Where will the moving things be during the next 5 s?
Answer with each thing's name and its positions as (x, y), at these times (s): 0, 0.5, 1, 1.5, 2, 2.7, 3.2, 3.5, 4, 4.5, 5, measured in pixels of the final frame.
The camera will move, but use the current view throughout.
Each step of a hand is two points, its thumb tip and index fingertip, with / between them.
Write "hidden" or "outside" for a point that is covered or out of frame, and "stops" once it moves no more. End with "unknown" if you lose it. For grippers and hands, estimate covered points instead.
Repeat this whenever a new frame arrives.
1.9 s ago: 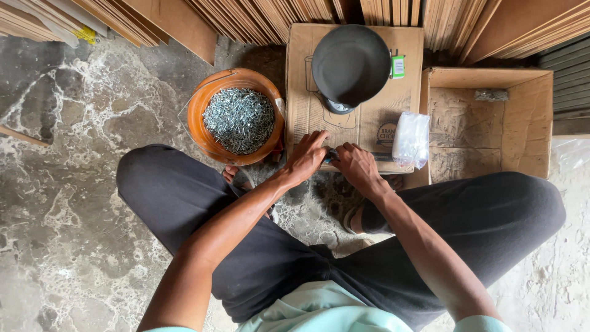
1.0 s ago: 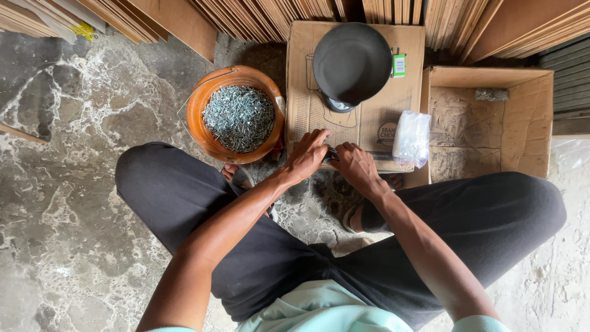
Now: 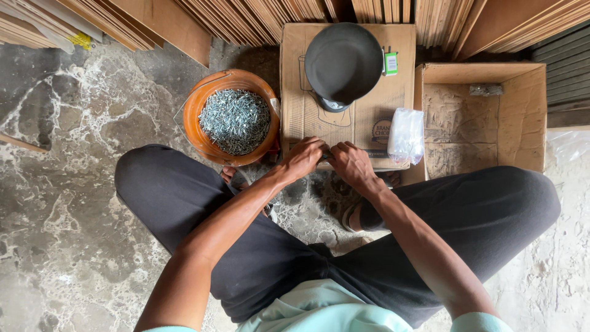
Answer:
blue stapler: (327, 153) (350, 127) (339, 135) stops
small clear bag of screws: hidden (332, 152) (335, 140) (383, 72) (297, 102) (446, 85) stops
left hand: (320, 156)/(320, 152) (325, 158)/(323, 149) (327, 137)/(329, 136) (311, 98)/(319, 85) (288, 167)/(296, 156) (284, 165)/(286, 153) (296, 165)/(298, 161) (291, 155)/(290, 157) (249, 137)/(242, 129) (246, 136)/(247, 130) (253, 137)/(247, 130)
right hand: (328, 160)/(333, 155) (340, 145)/(340, 132) (333, 144)/(332, 137) (370, 78)/(377, 60) (288, 116)/(315, 101) (287, 117)/(292, 115) (293, 116)/(294, 110) (318, 118)/(320, 110) (283, 161)/(283, 155) (298, 153)/(296, 146) (298, 157)/(297, 150)

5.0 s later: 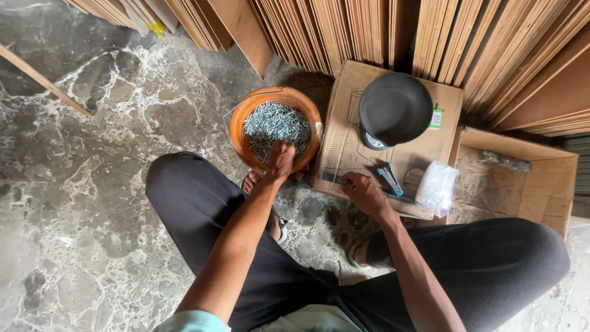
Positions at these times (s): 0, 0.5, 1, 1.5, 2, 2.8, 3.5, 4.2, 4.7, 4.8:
pinch of silver screws: hidden hidden hidden (347, 160) (386, 127) stops
left hand: (292, 156)/(289, 148) (288, 147)/(287, 143) (339, 152)/(341, 151) (346, 161)/(348, 157) (295, 162)/(293, 152) (302, 160)/(295, 158) (295, 165)/(291, 160) (296, 155)/(298, 157) (357, 164)/(362, 164) (360, 166)/(363, 166)
right hand: (343, 188)/(341, 181) (344, 189)/(343, 181) (345, 170)/(350, 156) (357, 170)/(352, 168) (392, 141)/(398, 133) (361, 165)/(358, 155) (358, 167)/(353, 161) (356, 169)/(350, 163) (364, 158)/(354, 161) (366, 158)/(357, 160)

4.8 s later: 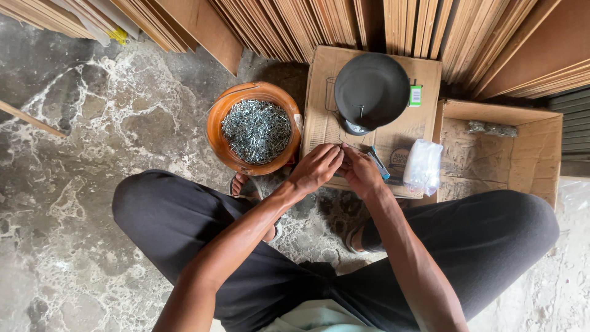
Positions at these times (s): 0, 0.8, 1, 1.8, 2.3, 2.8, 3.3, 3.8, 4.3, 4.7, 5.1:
left hand: (337, 155)/(340, 154) (285, 150)/(276, 147) (282, 152)/(277, 148) (283, 159)/(276, 154) (285, 154)/(273, 157) (278, 155)/(270, 157) (296, 143)/(295, 145) (336, 155)/(339, 154) (273, 144)/(282, 134) (281, 152)/(273, 145) (281, 157)/(276, 145)
right hand: (345, 145)/(337, 148) (349, 133)/(347, 127) (332, 144)/(330, 136) (329, 150)/(324, 144) (330, 153)/(324, 146) (330, 155)/(325, 147) (332, 156)/(328, 150) (342, 144)/(335, 143) (369, 127)/(376, 120) (344, 141)/(344, 130) (341, 144)/(338, 135)

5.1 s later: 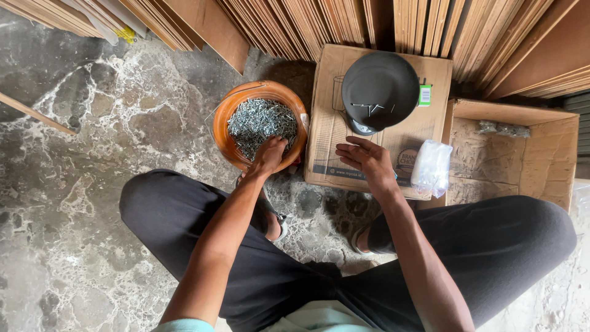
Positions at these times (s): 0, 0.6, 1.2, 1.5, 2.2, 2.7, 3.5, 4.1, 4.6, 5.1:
left hand: (288, 158)/(283, 146) (285, 154)/(283, 148) (314, 142)/(328, 130) (346, 158)/(354, 155) (279, 145)/(286, 133) (285, 156)/(283, 143) (280, 149)/(281, 144) (315, 147)/(321, 134) (346, 154)/(354, 152) (287, 150)/(287, 140)
right hand: (349, 147)/(346, 138) (349, 150)/(345, 142) (347, 150)/(341, 147) (353, 145)/(345, 145) (379, 130)/(383, 124) (358, 141)/(357, 132) (354, 144)/(350, 136) (352, 146)/(347, 140) (360, 141)/(354, 139) (370, 136)/(385, 119)

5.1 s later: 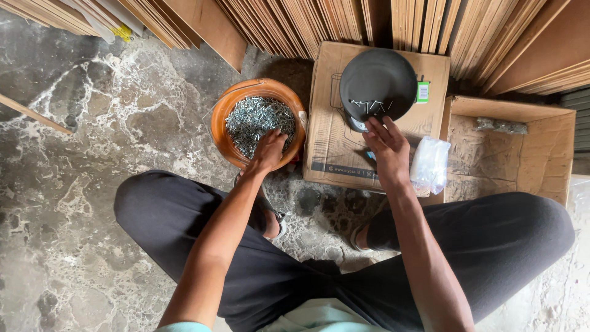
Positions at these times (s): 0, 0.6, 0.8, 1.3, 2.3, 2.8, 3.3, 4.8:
left hand: (285, 150)/(285, 140) (290, 150)/(281, 147) (288, 148)/(283, 143) (284, 140)/(282, 138) (341, 143)/(348, 137) (298, 128)/(305, 124) (284, 152)/(283, 140) (295, 137)/(294, 132)
right hand: (368, 135)/(383, 118) (352, 144)/(353, 129) (347, 145)/(348, 133) (346, 147)/(345, 136) (348, 139)/(337, 143) (372, 127)/(372, 121) (339, 147)/(336, 137) (337, 155)/(334, 145)

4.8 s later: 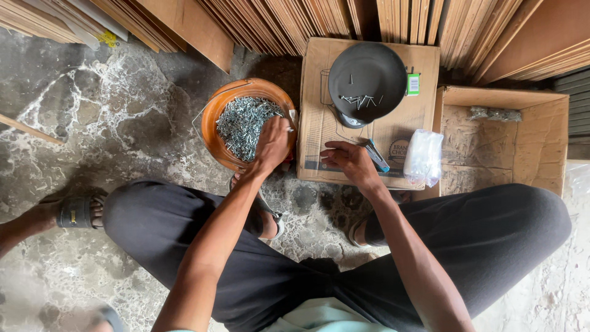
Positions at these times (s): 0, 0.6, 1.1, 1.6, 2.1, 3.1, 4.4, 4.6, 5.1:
left hand: (286, 137)/(284, 132) (310, 127)/(313, 124) (280, 153)/(274, 145) (280, 151)/(272, 144) (279, 151)/(270, 145) (267, 138)/(271, 128) (319, 125)/(323, 120) (281, 141)/(280, 133) (267, 155)/(271, 140)
right hand: (328, 154)/(325, 144) (348, 137)/(344, 135) (345, 143)/(340, 133) (336, 152)/(330, 145) (335, 153)/(330, 145) (335, 153)/(330, 146) (363, 129)/(354, 126) (370, 119)/(371, 113) (344, 137)/(344, 128)

